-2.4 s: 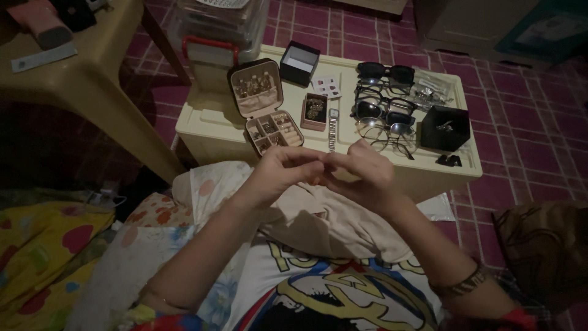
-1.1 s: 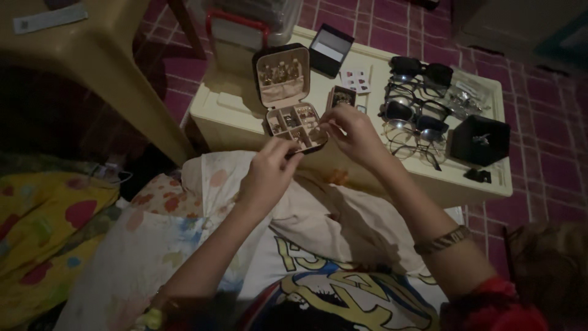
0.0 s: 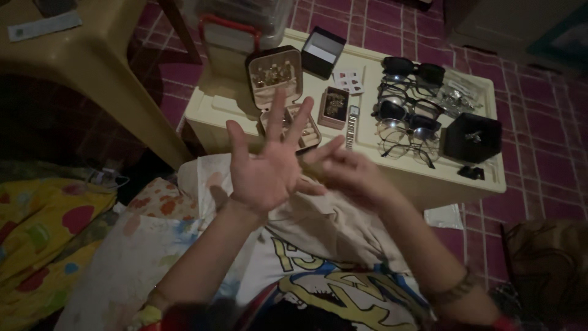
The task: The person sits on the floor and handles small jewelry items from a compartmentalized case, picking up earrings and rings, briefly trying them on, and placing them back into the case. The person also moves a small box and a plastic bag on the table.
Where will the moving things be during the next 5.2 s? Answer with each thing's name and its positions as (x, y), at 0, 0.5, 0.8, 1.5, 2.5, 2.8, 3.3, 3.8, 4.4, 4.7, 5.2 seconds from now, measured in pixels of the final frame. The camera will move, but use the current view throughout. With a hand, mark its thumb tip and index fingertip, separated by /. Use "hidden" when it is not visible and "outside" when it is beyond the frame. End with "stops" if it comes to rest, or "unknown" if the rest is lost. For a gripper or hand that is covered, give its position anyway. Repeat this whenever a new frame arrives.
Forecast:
gold ring: (302, 158) (336, 177) (340, 187) (306, 167) (310, 137) (310, 140) (312, 137) (307, 132) (303, 136) hidden hidden
left hand: (224, 125)/(282, 93) (246, 125)/(324, 103) (330, 187)/(332, 177) (300, 166)/(299, 163) (307, 139)/(303, 134) (306, 139)/(301, 134) (306, 140)/(303, 135) (306, 138)/(304, 131) (299, 153)/(297, 147) stops
right hand: (327, 166)/(318, 159) (337, 184)/(341, 176) (343, 198)/(345, 180) (322, 186)/(317, 184) (314, 146)/(313, 134) (317, 147)/(313, 137) (314, 144)/(313, 135) (311, 138)/(309, 133) (315, 142)/(309, 139) stops

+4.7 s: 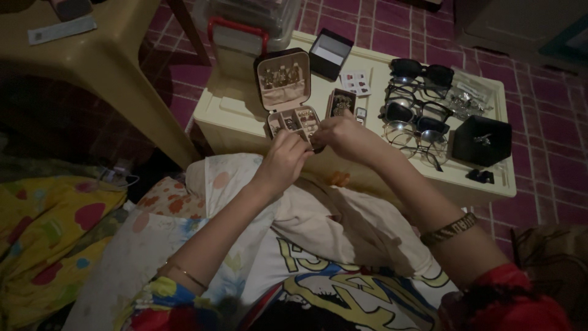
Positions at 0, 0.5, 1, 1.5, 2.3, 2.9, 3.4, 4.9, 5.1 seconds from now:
compartmentalized jewelry case: (288, 107) (287, 107) (288, 108) (288, 107) (287, 106) (288, 106) (288, 107) (295, 117) (298, 118)
left hand: (309, 155)/(307, 150) (307, 155)/(307, 150) (307, 157)/(304, 151) (307, 155)/(304, 152) (306, 154)/(303, 150) (307, 155)/(303, 150) (307, 155)/(303, 151) (290, 174)/(292, 166) (289, 176)/(290, 168)
right hand: (328, 143)/(318, 144) (327, 141)/(317, 142) (325, 147)/(319, 147) (346, 135)/(341, 131) (310, 131)/(311, 121) (322, 147)/(319, 143) (329, 152)/(321, 144) (327, 169)/(324, 158) (326, 171)/(322, 160)

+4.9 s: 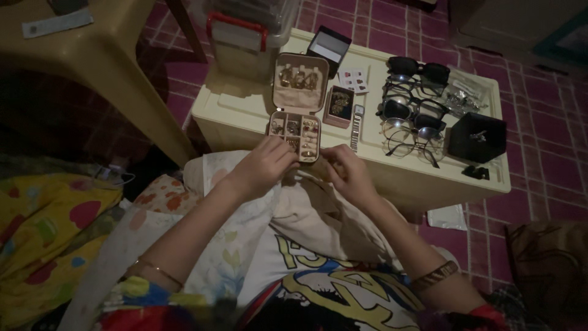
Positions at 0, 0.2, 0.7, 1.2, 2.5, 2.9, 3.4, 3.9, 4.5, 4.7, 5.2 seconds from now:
compartmentalized jewelry case: (297, 112) (300, 114) (300, 114) (300, 112) (290, 115) (265, 123) (235, 125) (250, 128) (290, 110) (296, 114) (300, 113)
small black box with white interior: (328, 50) (328, 50) (328, 50) (328, 50) (328, 50) (328, 50) (331, 44) (348, 56) (360, 58) stops
white earring card: (354, 80) (354, 80) (354, 80) (354, 80) (354, 80) (354, 80) (364, 85) (372, 89) stops
small stud earring: hidden hidden hidden hidden (302, 51) (302, 51) (302, 51) (302, 51) (342, 92) (359, 110) (333, 154)
left hand: (291, 170)/(293, 161) (290, 172)/(291, 163) (282, 175)/(290, 162) (285, 174)/(289, 164) (272, 164)/(272, 155) (244, 185)/(246, 170) (215, 196)/(217, 180) (226, 195)/(235, 183) (267, 172)/(277, 157) (278, 174)/(285, 166) (285, 174)/(292, 158)
right hand: (328, 165)/(325, 153) (326, 167)/(323, 156) (305, 171)/(303, 163) (327, 163)/(326, 157) (361, 136)/(364, 130) (341, 128)/(343, 120) (337, 71)/(345, 63) (349, 52)/(339, 38) (343, 72)/(339, 64) (359, 114)/(358, 106) (338, 157)/(334, 151)

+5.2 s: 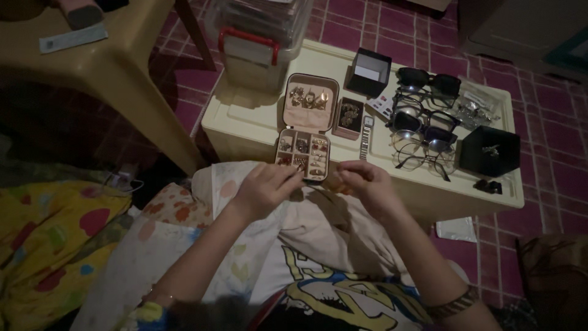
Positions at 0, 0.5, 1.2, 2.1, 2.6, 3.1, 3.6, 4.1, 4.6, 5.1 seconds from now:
compartmentalized jewelry case: (307, 130) (305, 130) (307, 111) stops
small black box with white interior: (368, 74) (368, 74) (368, 74) (386, 143) (359, 178) (356, 166) (362, 154) (364, 149) stops
black box with silver jewelry: (490, 152) (490, 152) (490, 152) (490, 152) (490, 152) (490, 152) (526, 154) (444, 190) (393, 92) (363, 70)
small stud earring: (339, 169) (317, 154) hidden hidden hidden hidden hidden hidden hidden hidden
left hand: (292, 190)/(299, 175) (295, 185)/(294, 172) (302, 164)/(300, 151) (298, 165)/(294, 152) (363, 205)/(362, 140) (351, 188)/(359, 134) (354, 177)/(356, 125) (447, 221)/(453, 152) (390, 124)/(396, 76) (360, 88)/(362, 41)
right hand: (344, 173)/(341, 166) (321, 167)/(320, 153) (414, 129)/(419, 116) (408, 168)/(409, 161) (382, 210)/(381, 200) (490, 184)/(533, 126) (522, 184)/(553, 144) (448, 224)/(465, 172) (483, 175)/(487, 154) (515, 172)/(516, 163)

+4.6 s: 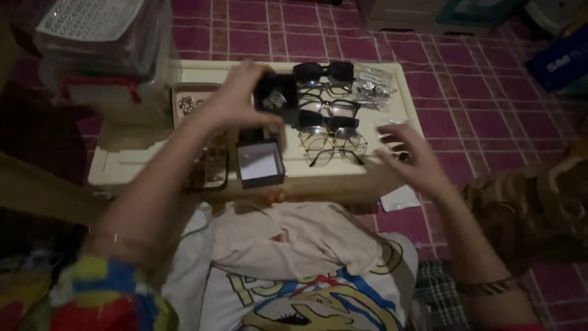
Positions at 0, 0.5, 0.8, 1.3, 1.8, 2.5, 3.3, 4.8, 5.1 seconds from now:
black box with silver jewelry: (275, 97) (255, 77) (248, 79) stops
small clear plastic bag: (392, 131) (392, 131) (398, 131) (396, 129) (331, 178) (302, 207) (304, 208) (404, 124) (404, 124)
thin chain necklace: hidden hidden hidden hidden hidden (369, 99) (369, 99) (392, 80) (421, 34)
left hand: (277, 130)/(271, 80) (257, 96)/(244, 49) (279, 95)/(264, 45) (344, 152)/(342, 114) (316, 160)/(319, 150) (287, 164)/(287, 157) (298, 207)/(305, 189) (284, 184)/(289, 181) (290, 170)/(296, 161)
right hand: (379, 154)/(378, 132) (419, 136)/(419, 128) (406, 138)/(421, 127) (424, 111)/(415, 113) (363, 133)/(359, 136) (313, 200)/(311, 187) (321, 188)/(319, 187) (408, 59)/(408, 59) (422, 1)/(418, 2)

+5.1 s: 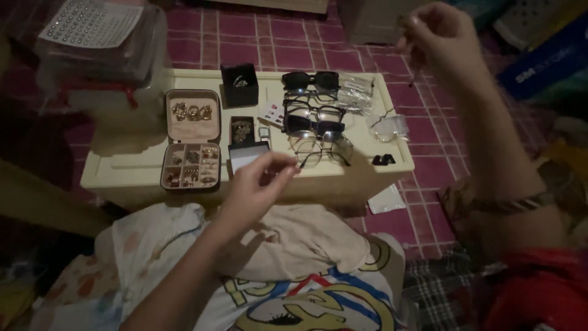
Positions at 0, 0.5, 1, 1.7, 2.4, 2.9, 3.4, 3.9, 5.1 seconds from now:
thin chain necklace: (409, 51) (306, 183) (289, 214) (289, 223) (282, 256) (287, 234) (287, 219) (283, 209) (274, 184)
left hand: (292, 170)/(297, 162) (295, 156)/(308, 164) (289, 190)/(297, 194) (280, 199)/(296, 209) (293, 218)/(297, 235) (284, 204)/(292, 222) (250, 203)/(253, 215) (220, 198)/(221, 209) (140, 179)/(146, 191)
right hand: (409, 23)/(407, 24) (335, 142)/(311, 158) (317, 193)/(307, 191) (325, 193)/(323, 200) (305, 232)/(306, 224) (315, 212)/(307, 226) (335, 203)/(331, 211) (355, 193)/(353, 201) (424, 173)/(404, 161)

